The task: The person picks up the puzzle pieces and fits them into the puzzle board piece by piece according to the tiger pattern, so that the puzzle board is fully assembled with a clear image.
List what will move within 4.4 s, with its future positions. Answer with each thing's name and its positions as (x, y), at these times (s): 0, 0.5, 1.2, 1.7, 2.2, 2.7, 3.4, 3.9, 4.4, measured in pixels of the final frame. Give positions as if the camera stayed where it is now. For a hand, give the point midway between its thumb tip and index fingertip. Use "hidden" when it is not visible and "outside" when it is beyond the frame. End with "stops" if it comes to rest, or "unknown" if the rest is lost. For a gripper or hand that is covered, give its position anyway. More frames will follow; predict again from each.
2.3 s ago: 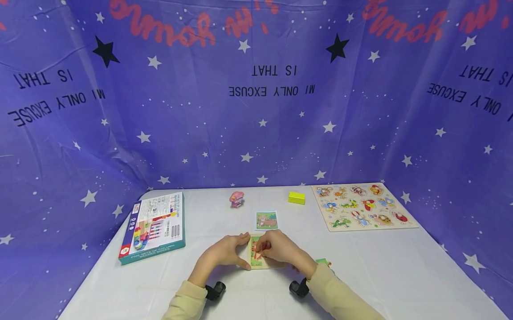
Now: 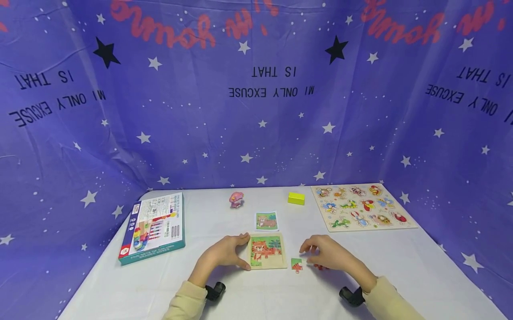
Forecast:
green and orange jigsaw piece: (322, 263) (321, 264) (322, 263) (321, 261) (312, 260) (302, 258) (284, 255) (274, 258) (268, 259)
right hand: (303, 259) (319, 267) (321, 267) (319, 261) (311, 261) (300, 260) (281, 257) (269, 259) (264, 258)

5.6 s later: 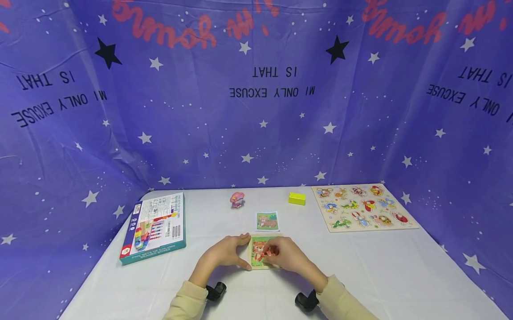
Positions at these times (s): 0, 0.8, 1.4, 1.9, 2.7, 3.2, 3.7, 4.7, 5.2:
green and orange jigsaw piece: (297, 266) (297, 266) (297, 266) (297, 266) (297, 266) (297, 266) (298, 263) (302, 256) (292, 255)
right hand: (262, 259) (266, 259) (266, 262) (265, 262) (268, 260) (288, 263) (294, 267) (300, 257) (289, 255)

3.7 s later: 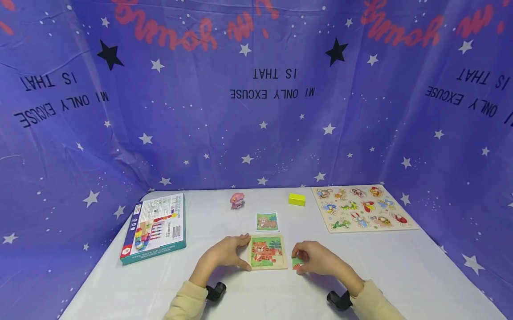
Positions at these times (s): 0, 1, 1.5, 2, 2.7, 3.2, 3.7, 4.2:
green and orange jigsaw piece: (297, 263) (301, 256) (291, 255) (284, 254) (279, 257) stops
right hand: (294, 268) (299, 257) (288, 256) (282, 255) (274, 258) (273, 259) (275, 261) (276, 263)

